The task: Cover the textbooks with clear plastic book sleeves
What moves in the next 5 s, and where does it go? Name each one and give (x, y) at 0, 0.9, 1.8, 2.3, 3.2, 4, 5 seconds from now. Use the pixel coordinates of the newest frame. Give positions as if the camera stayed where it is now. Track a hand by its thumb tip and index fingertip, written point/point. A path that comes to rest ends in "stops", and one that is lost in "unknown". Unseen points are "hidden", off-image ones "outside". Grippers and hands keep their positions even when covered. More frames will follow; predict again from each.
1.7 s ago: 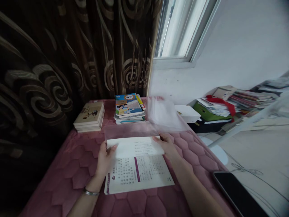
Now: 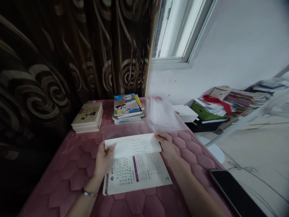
right hand: (153, 134)/(154, 136) (154, 134)/(154, 138) (153, 133)/(153, 139) (152, 136)/(154, 142) (151, 136)/(153, 142) (151, 136)/(151, 140) (150, 139)/(151, 142)

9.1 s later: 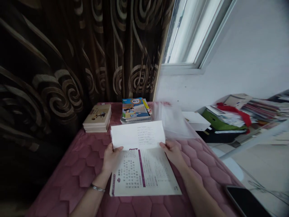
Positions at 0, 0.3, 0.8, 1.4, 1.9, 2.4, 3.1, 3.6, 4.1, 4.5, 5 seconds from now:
green and cream textbook: (142, 157) (142, 157) (142, 158) (144, 168) (144, 168) (143, 167) (137, 163) (134, 160) (133, 160) (134, 158) (136, 159)
clear plastic book sleeve: (137, 130) (137, 129) (138, 130) (144, 168) (144, 168) (143, 167) (137, 163) (134, 160) (133, 160) (134, 158) (136, 159)
right hand: (161, 142)/(162, 147) (160, 142)/(163, 148) (163, 144)/(163, 143) (164, 147)/(161, 148) (166, 145)/(161, 144) (168, 143)/(164, 142) (169, 143)/(166, 141) (160, 145)/(158, 144) (147, 149)/(149, 152) (148, 146)/(150, 154) (152, 145)/(149, 147)

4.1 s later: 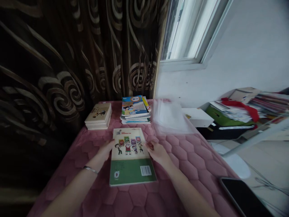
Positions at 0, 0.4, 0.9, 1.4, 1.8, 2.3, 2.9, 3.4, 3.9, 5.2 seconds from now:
green and cream textbook: (131, 154) (132, 152) (134, 153) (135, 154) (137, 155) (137, 155) (136, 156) (136, 156) (135, 156) (133, 158)
clear plastic book sleeve: (131, 154) (132, 152) (134, 153) (135, 154) (137, 155) (137, 155) (136, 156) (136, 156) (132, 158) (155, 183)
right hand: (145, 143)/(147, 147) (145, 141)/(148, 149) (150, 140)/(147, 143) (152, 141)/(150, 136) (146, 145)/(143, 140) (144, 149)/(141, 142) (137, 155)/(137, 144) (142, 154)/(138, 144) (138, 156)/(135, 147) (155, 155)/(150, 151)

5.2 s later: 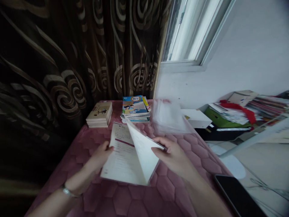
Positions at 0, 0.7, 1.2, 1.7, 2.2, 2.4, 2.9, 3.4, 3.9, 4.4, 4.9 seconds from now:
green and cream textbook: (133, 154) (115, 156) (115, 154) (116, 154) (116, 154) (116, 154) (116, 154) (115, 154) (115, 155) stops
clear plastic book sleeve: (153, 176) (152, 164) (152, 163) (152, 163) (149, 160) (149, 160) (149, 161) (151, 161) (150, 161) (148, 160) (146, 158)
left hand: (116, 147)/(114, 147) (127, 164)/(129, 152) (142, 174)/(141, 155) (145, 170)/(140, 151) (141, 161)/(140, 157) (140, 161)/(140, 157) (141, 162)/(140, 157) (149, 167)/(142, 157) (146, 167)/(142, 156) (144, 169)/(142, 156) (140, 165)/(140, 155)
right hand: (154, 150)/(149, 147) (147, 176)/(151, 173) (147, 148)/(147, 145) (147, 151)/(147, 141) (148, 149)/(149, 139) (148, 149)/(149, 139) (147, 150)/(148, 143) (149, 151)/(146, 149) (149, 157)/(143, 148) (147, 155)/(143, 152) (147, 146)/(142, 141)

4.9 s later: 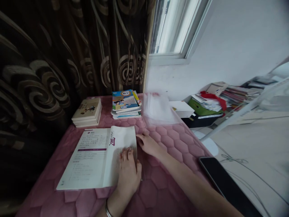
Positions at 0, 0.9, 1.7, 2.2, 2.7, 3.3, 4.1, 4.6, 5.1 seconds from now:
green and cream textbook: (105, 156) (106, 156) (106, 156) (106, 156) (106, 155) (106, 156) (108, 156) (110, 154) (134, 152)
clear plastic book sleeve: (139, 153) (139, 150) (142, 154) (141, 152) (142, 152) (142, 152) (145, 156) (149, 159) (171, 147)
left hand: (134, 161)/(133, 151) (134, 165)/(134, 152) (146, 170)/(138, 152) (150, 177)/(142, 155) (150, 183)/(147, 160) (150, 205)/(158, 186) (120, 163)/(114, 148) (83, 156)/(79, 151) (102, 150)/(97, 152)
right hand: (139, 141)/(134, 136) (137, 130)/(138, 131) (140, 137)/(139, 131) (139, 148)/(138, 140) (138, 134)/(141, 131) (138, 127)/(141, 129) (139, 143)/(143, 148) (141, 143)/(144, 146) (160, 133)/(157, 133)

